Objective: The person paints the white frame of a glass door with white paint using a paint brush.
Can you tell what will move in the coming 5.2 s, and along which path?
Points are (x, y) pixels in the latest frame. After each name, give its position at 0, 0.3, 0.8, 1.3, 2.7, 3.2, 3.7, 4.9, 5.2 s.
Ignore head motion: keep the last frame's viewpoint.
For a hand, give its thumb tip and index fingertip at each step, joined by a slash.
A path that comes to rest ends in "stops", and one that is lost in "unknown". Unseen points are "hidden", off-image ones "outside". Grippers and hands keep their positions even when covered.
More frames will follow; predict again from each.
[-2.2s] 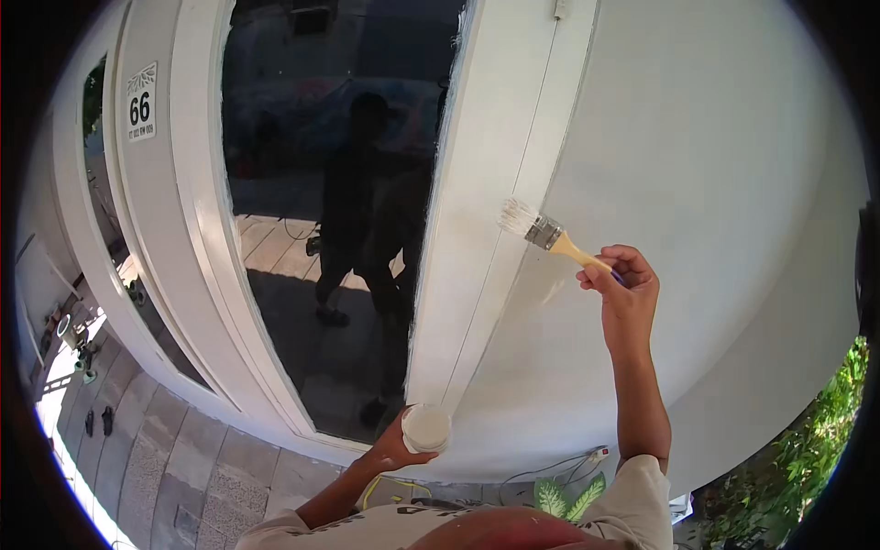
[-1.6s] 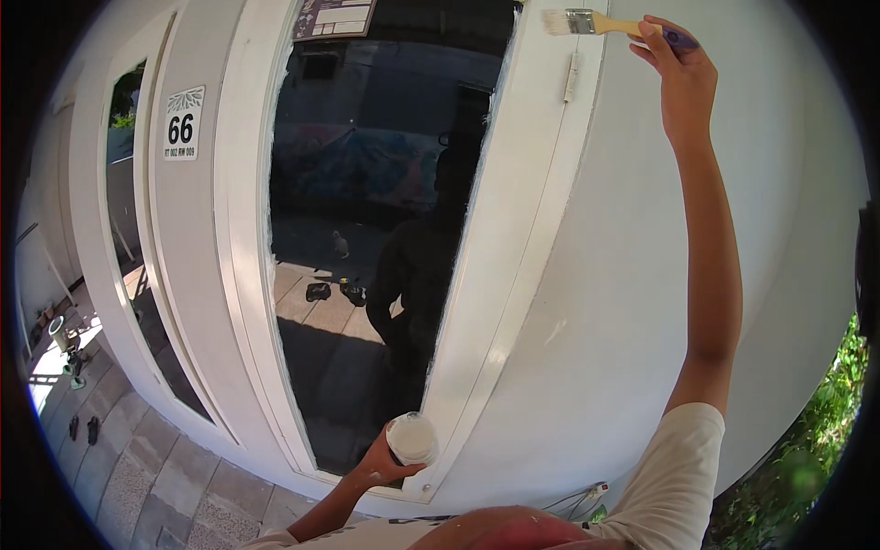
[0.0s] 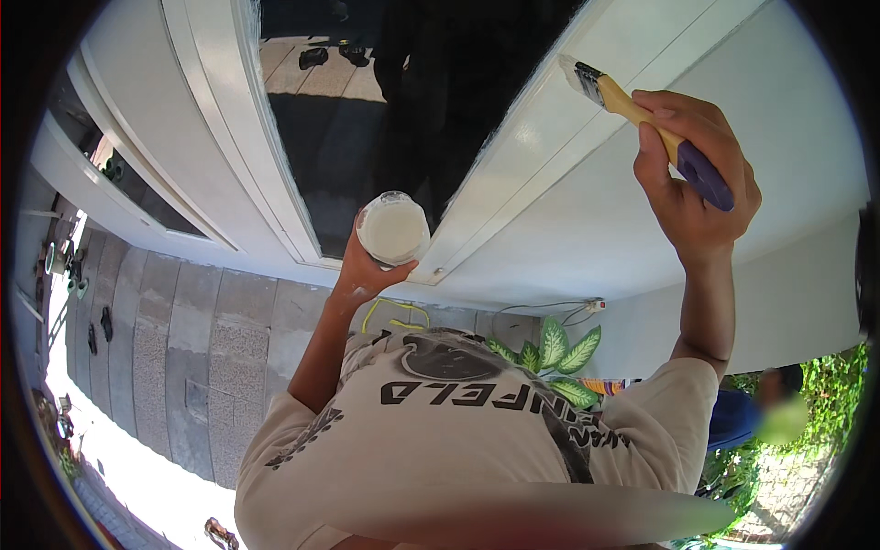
paint brush with wooden, purple-tipped handle: (635, 113) (570, 164) (529, 171) (511, 194) (463, 227) (460, 230) (475, 210) (696, 74) (520, 113)
clear plastic cup of white paint: (393, 230) (380, 228) (367, 229) (352, 234) (361, 237) (362, 236) (367, 231) (394, 217) (380, 218)
left hand: (413, 264)/(387, 210) (401, 265)/(376, 209) (386, 269)/(366, 211) (368, 270)/(351, 218) (369, 273)/(365, 229) (371, 277)/(362, 224) (379, 271)/(367, 218) (411, 252)/(393, 202) (398, 253)/(383, 203)
right hand: (639, 106)/(663, 84) (580, 169)/(595, 157) (530, 178)/(541, 166) (510, 203)/(521, 201) (461, 237)/(460, 227) (455, 243)/(455, 232) (463, 233)/(461, 219) (637, 30)/(644, 26) (531, 172)/(527, 150)

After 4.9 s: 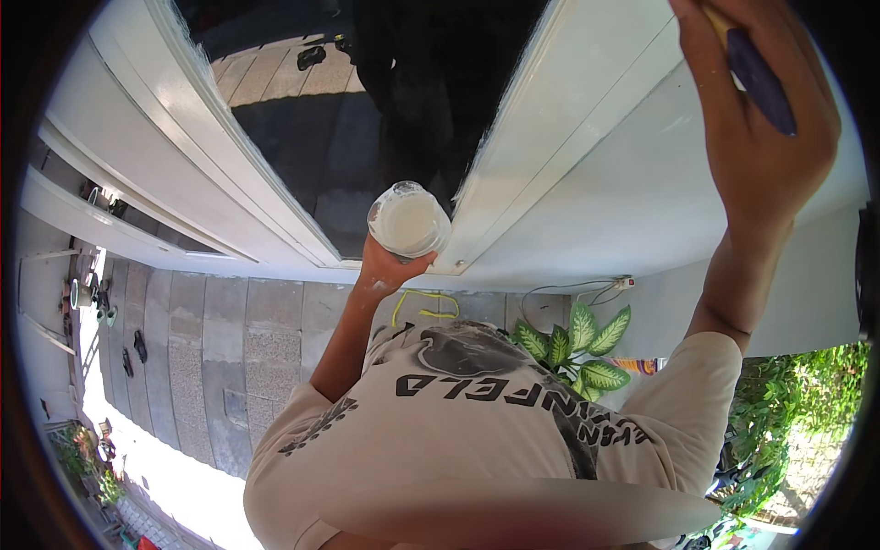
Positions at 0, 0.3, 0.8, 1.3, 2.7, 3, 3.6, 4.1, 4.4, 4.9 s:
paint brush with wooden, purple-tipped handle: (743, 58) (525, 116) hidden hidden hidden (621, 51) (695, 201) (537, 232) (513, 252) (554, 230)
clear plastic cup of white paint: (408, 221) (393, 226) (399, 228) (397, 225) (404, 235) (399, 238) (399, 231) (394, 233) stops
left hand: (430, 256)/(405, 206) (417, 261)/(394, 210) (421, 270)/(396, 209) (420, 268)/(394, 204) (422, 275)/(398, 222) (419, 277)/(400, 225) (399, 274)/(405, 224) (390, 278)/(405, 230) unknown
right hand: outside (546, 186)/(539, 165) unknown

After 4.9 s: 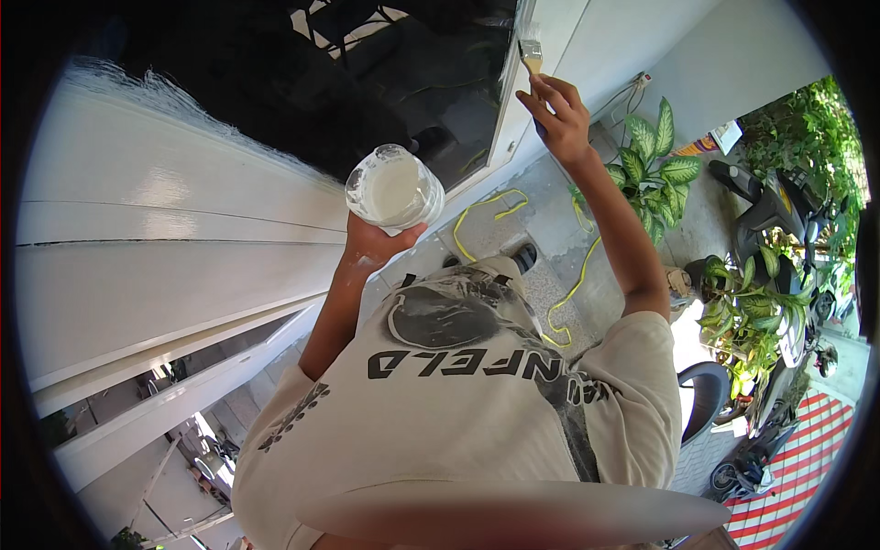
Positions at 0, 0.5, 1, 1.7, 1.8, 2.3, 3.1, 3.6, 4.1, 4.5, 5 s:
paint brush with wooden, purple-tipped handle: (533, 71) (505, 134) (519, 77) (549, 33) (527, 78) hidden outside outside outside outside (471, 100)
clear plastic cup of white paint: (393, 190) (390, 191) (400, 186) (403, 182) (401, 183) (414, 174) (431, 166) (417, 160) (409, 177) (410, 179) (405, 191)
left hand: (421, 228)/(402, 181) (416, 230)/(396, 183) (425, 226)/(406, 177) (431, 220)/(408, 171) (430, 219)/(405, 170) (447, 206)/(413, 160) (475, 187)/(423, 150) (458, 178)/(406, 146) (453, 193)/(398, 167) (453, 194)/(402, 170) (448, 203)/(407, 182)
right hand: (532, 104)/(520, 93) (500, 160)/(489, 147) (520, 82)/(514, 80) (549, 72)/(527, 58) (532, 108)/(516, 99) unknown

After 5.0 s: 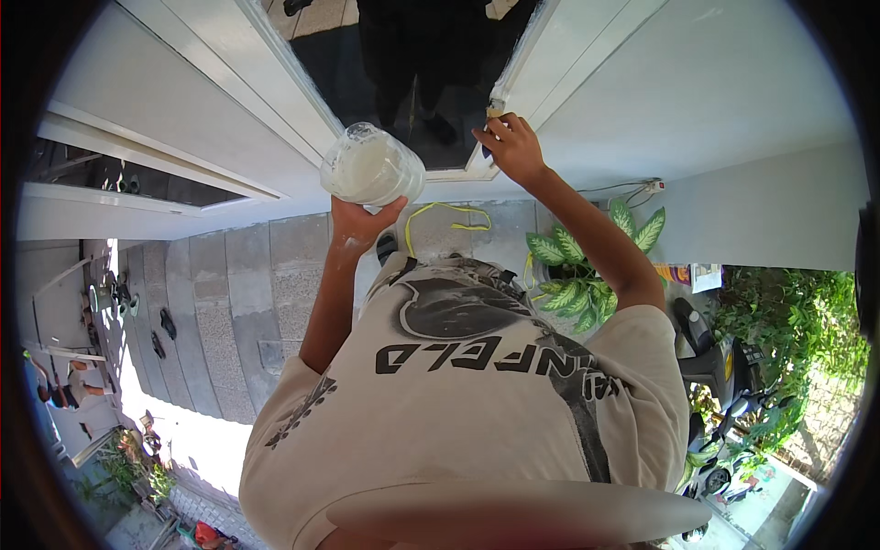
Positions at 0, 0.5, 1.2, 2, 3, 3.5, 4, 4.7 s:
paint brush with wooden, purple-tipped handle: (492, 118) (509, 91) (462, 146) (582, 176) (530, 142) (533, 140) (553, 131) (571, 161)
clear plastic cup of white paint: (373, 168) (372, 170) (371, 174) (394, 188) (515, 157) (517, 155) (513, 157) (511, 168)
right hand: (489, 143)/(476, 132) (504, 118)/(492, 103) (458, 167)/(447, 158) (612, 178)/(605, 172) (531, 150)/(533, 129) (528, 150)/(530, 134) (554, 130)/(560, 115) (577, 158)/(587, 153)

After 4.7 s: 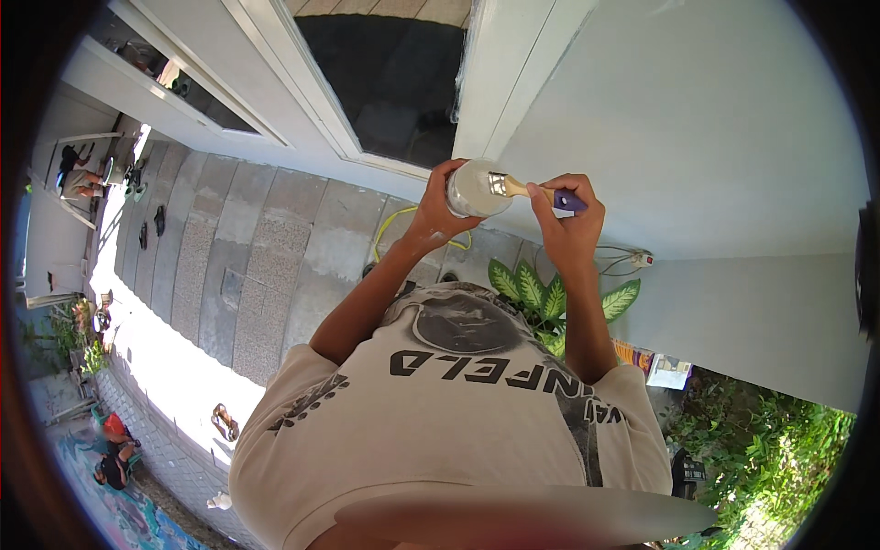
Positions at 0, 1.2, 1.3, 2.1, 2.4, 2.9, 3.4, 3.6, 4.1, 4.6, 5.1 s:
paint brush with wooden, purple-tipped handle: (523, 190) (405, 190) (402, 191) (451, 176) (457, 159) (460, 148) (463, 161) (464, 151) (472, 141) (475, 114) (494, 116)
clear plastic cup of white paint: (478, 190) (388, 174) (386, 175) (394, 145) (367, 127) (349, 117) (347, 120) (348, 119) stops
left hand: (485, 218)/(463, 162) (383, 202)/(387, 151) (382, 201)/(387, 151) (385, 171)/(402, 126) (355, 154)/(385, 110) (337, 143)/(368, 102) (331, 147)/(369, 104) (333, 145)/(370, 102) (332, 146)/(371, 103) stops
right hand: (530, 188)/(544, 187) (409, 199)/(413, 193) (408, 201)/(412, 194) (441, 182)/(441, 180) (452, 158)/(454, 159) (457, 147)/(457, 150) (459, 160)/(462, 164) (459, 149)/(459, 150) (465, 139)/(476, 142) (469, 113)/(470, 104) (482, 114)/(488, 111)

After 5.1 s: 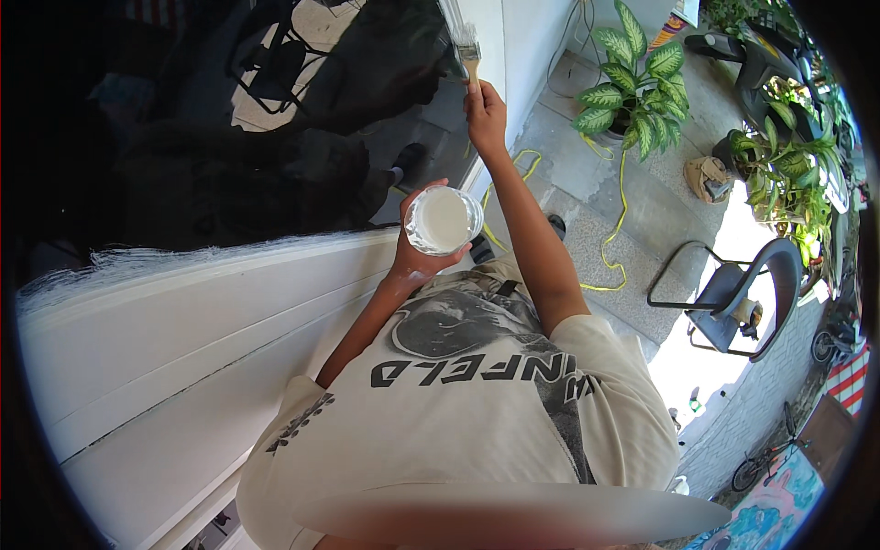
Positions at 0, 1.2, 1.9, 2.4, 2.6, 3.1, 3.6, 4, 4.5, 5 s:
paint brush with wooden, purple-tipped handle: (472, 73) (488, 35) (485, 102) (478, 79) (482, 104) (492, 118) outside outside hidden (486, 43)
clear plastic cup of white paint: (444, 220) (448, 219) (448, 216) (451, 215) (449, 214) (453, 211) (454, 207) (460, 199) (465, 191) (457, 198)
left hand: (468, 249)/(429, 188) (473, 249)/(436, 189) (474, 244)/(435, 185) (476, 243)/(438, 184) (474, 242)/(436, 185) (476, 238)/(442, 181) (481, 234)/(442, 175) (486, 228)/(445, 169) stops
right hand: (469, 83)/(461, 80) (490, 54)/(474, 50) (482, 107)/(476, 117) (474, 90)/(468, 92) (477, 114)/(474, 118) (486, 119)/(484, 129) outside unknown

